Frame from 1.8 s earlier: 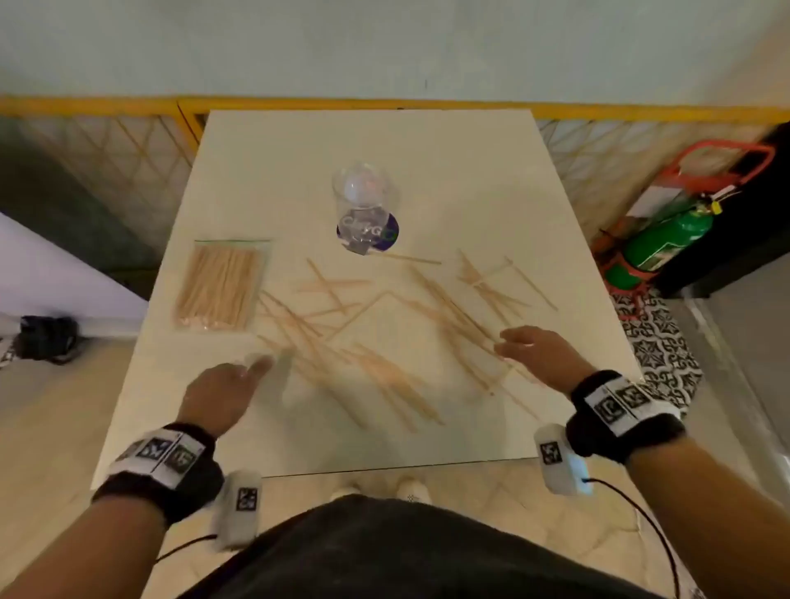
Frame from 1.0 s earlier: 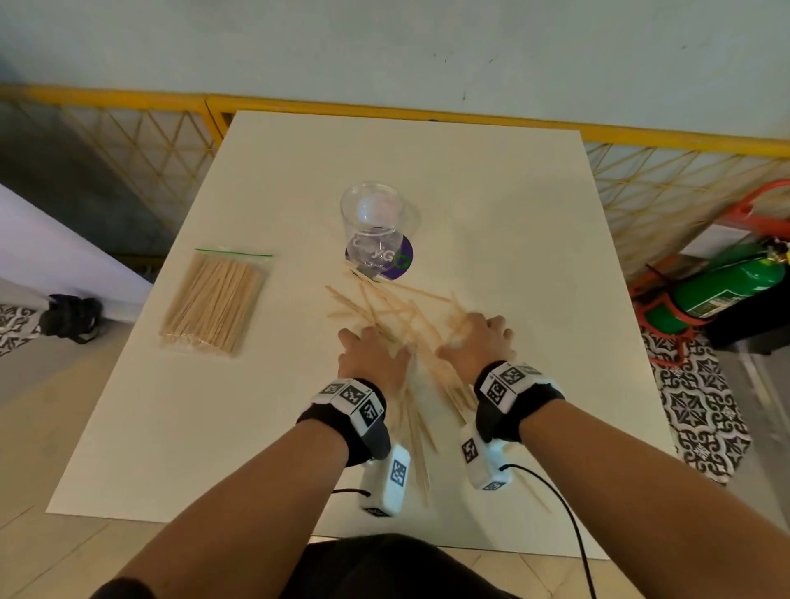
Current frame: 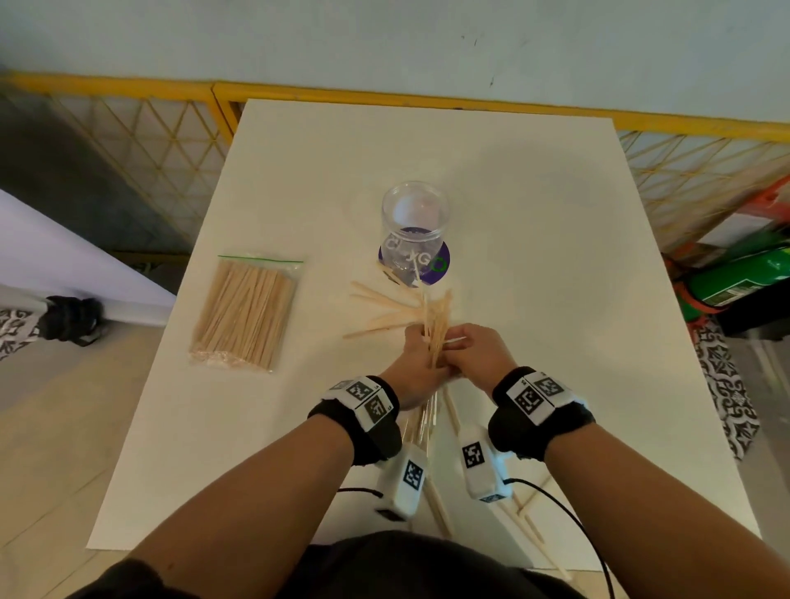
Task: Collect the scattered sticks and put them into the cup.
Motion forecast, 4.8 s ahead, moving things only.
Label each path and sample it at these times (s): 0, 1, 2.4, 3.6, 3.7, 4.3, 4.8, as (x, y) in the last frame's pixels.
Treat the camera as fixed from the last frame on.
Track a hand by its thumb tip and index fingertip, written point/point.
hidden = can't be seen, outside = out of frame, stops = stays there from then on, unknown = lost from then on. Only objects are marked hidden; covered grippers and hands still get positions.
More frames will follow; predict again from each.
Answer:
bunch of loose wooden sticks: (432, 346) (336, 342) (395, 83) (420, 199) (417, 212) (415, 233) (415, 233)
bunch of loose wooden sticks: (444, 500) (444, 500) (444, 500) (444, 500) (444, 500) (444, 500) (433, 438)
left hand: (462, 374)/(424, 331) (346, 326)/(356, 339) (401, 40)/(408, 53) (424, 146)/(423, 157) (412, 142)/(417, 138) (378, 214)/(368, 197) (404, 490)/(425, 401)
right hand: (439, 362)/(436, 346) (345, 341)/(407, 281) (434, 145)/(427, 127) (437, 173)/(437, 181) (440, 175)/(442, 171) (469, 266)/(471, 259) (516, 467)/(579, 435)

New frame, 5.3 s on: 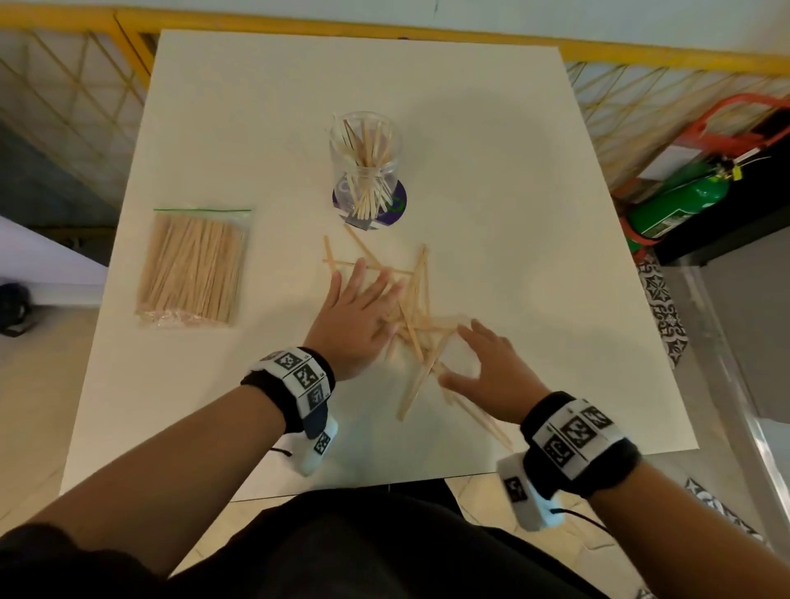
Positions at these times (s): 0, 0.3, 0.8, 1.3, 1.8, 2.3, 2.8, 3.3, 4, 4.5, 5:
bunch of loose wooden sticks: (411, 327) (422, 324) (399, 298) (374, 280) (377, 292) (355, 296) (359, 298) (369, 290) (384, 279) (385, 264) (386, 286)
left hand: (399, 322)/(401, 281) (442, 390)/(422, 299) (385, 321)/(383, 311) (372, 259)/(345, 226) (378, 335)/(378, 298) (345, 286)/(304, 251) (328, 331)/(331, 310) (361, 321)/(361, 282) (356, 304)/(366, 275) (347, 304)/(358, 282) (385, 305)/(369, 279)
right hand: (437, 374)/(461, 321) (471, 413)/(465, 350) (409, 309)/(402, 311) (397, 368)/(402, 267) (420, 303)/(399, 304) (375, 343)/(364, 260) (402, 301)/(399, 299) (390, 295)/(383, 276) (421, 285)/(419, 252) (455, 272)/(448, 274) (474, 304)/(463, 290)

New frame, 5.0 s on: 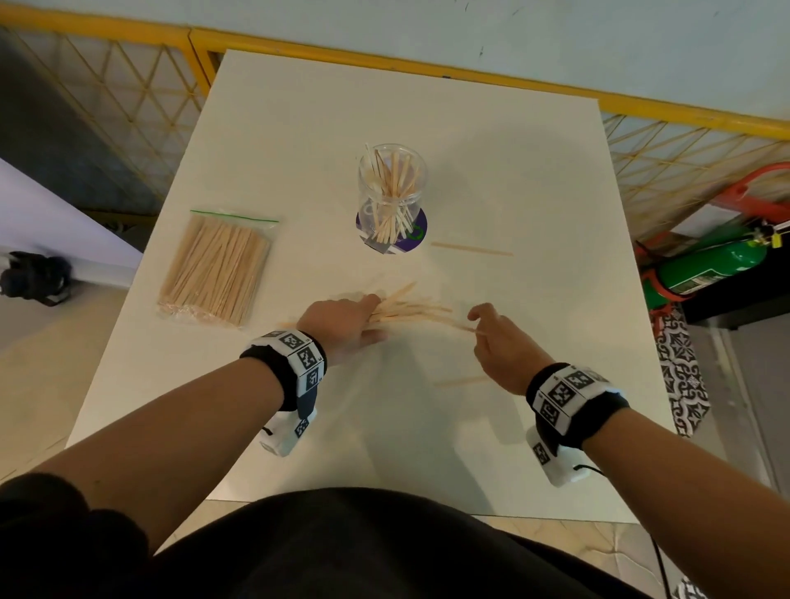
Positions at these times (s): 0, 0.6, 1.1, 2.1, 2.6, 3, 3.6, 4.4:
bunch of loose wooden sticks: (389, 312) (402, 302) (404, 298) (385, 210) (363, 199) hidden hidden hidden
single wooden stick: (472, 249) (472, 249) (466, 246) (433, 209) hidden hidden hidden hidden
left hand: (389, 329)/(378, 301) (387, 318)/(376, 312) (416, 306)/(404, 301) (403, 223)/(402, 225) (375, 179)/(389, 183) unknown
right hand: (478, 339)/(469, 324) (488, 362)/(483, 355) (481, 251)/(482, 237) (446, 220)/(422, 227) (389, 228)/(370, 215) unknown

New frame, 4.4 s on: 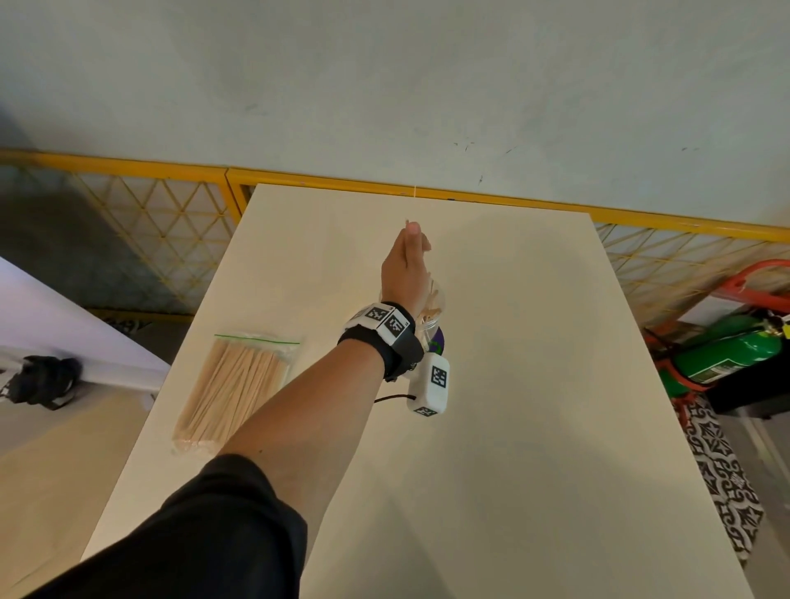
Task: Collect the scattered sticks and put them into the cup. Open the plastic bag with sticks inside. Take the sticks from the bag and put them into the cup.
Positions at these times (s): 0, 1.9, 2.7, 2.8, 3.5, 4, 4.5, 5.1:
clear zip bag with green seal: (233, 389) hidden (460, 508) (461, 512) (454, 492) (437, 460) (419, 440) (413, 446)
thick bundle of wooden sticks: hidden hidden hidden hidden hidden hidden (446, 425) (454, 385)

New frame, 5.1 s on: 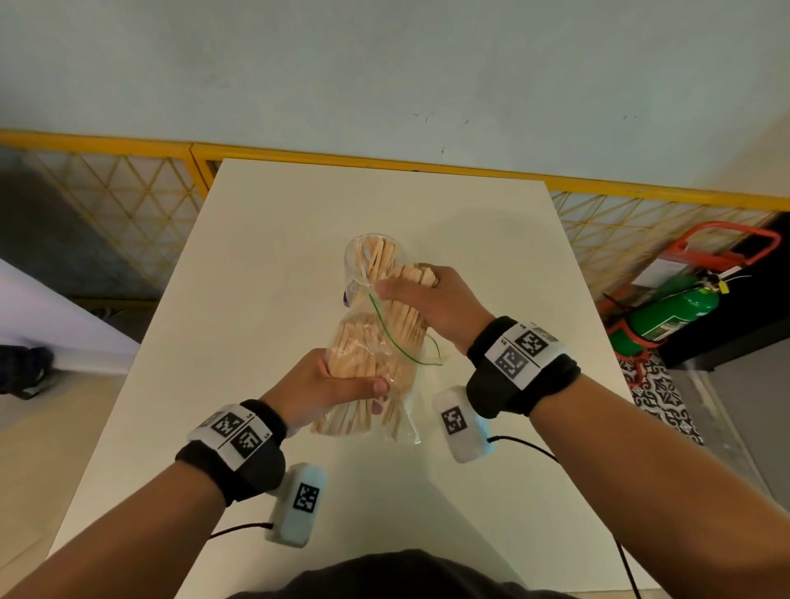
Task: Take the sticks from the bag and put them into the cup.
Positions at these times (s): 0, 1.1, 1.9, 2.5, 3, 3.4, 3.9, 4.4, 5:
clear zip bag with green seal: (374, 373) (365, 345) (299, 331) (309, 318) (307, 312) (315, 306) (308, 308) (305, 309) (332, 287)
thick bundle of wooden sticks: (407, 315) (406, 225) (372, 198) (358, 251) (354, 252) (330, 234) stops
thick bundle of wooden sticks: hidden (347, 351) (287, 337) (297, 324) (297, 319) (303, 314) (307, 292) (307, 294) (333, 249)
left hand: (385, 388)/(387, 381) (377, 369)/(378, 347) (313, 348)/(315, 331) (321, 330)/(320, 318) (322, 323)/(320, 311) (331, 319)/(331, 304) (359, 330)/(354, 291) (349, 330)/(349, 294) (359, 313)/(360, 276)
right hand: (376, 286)/(384, 296) (420, 170)/(418, 192) (384, 159)/(398, 185) (345, 254)/(358, 248) (351, 246)/(364, 225) (334, 247)/(336, 251) (287, 298)/(308, 259) (273, 310)/(305, 289) (325, 206)/(337, 204)

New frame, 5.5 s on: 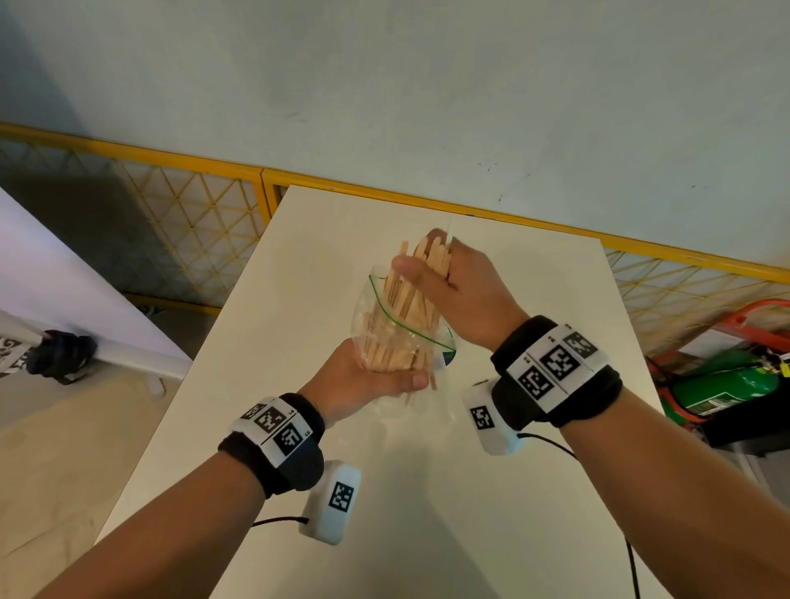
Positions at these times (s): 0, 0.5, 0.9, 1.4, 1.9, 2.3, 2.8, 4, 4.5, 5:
clear zip bag with green seal: (399, 343) (404, 345) (412, 339) (408, 342) (405, 338) (379, 341) (370, 338) (361, 332) (359, 333) (317, 352)
thick bundle of wooden sticks: (411, 303) (420, 302) (443, 278) (455, 237) (466, 223) (483, 212) (463, 239) (432, 297) (424, 308) (425, 312)
left hand: (428, 378)/(429, 348) (432, 364)/(426, 354) (432, 369)/(427, 361) (420, 369)/(418, 355) (412, 352)/(411, 350) (393, 348)/(385, 351) (383, 344)/(379, 343) (368, 340)/(368, 330) (368, 344)/(368, 333) (335, 356)/(329, 343)
right hand: (396, 256)/(423, 276) (397, 272)/(407, 285) (431, 236)/(454, 272) (447, 180)/(470, 211) (466, 160)/(483, 192) (494, 149)/(509, 175) (466, 185)/(479, 203) (417, 269)/(433, 288) (420, 273)/(421, 264) (372, 371)/(369, 365)

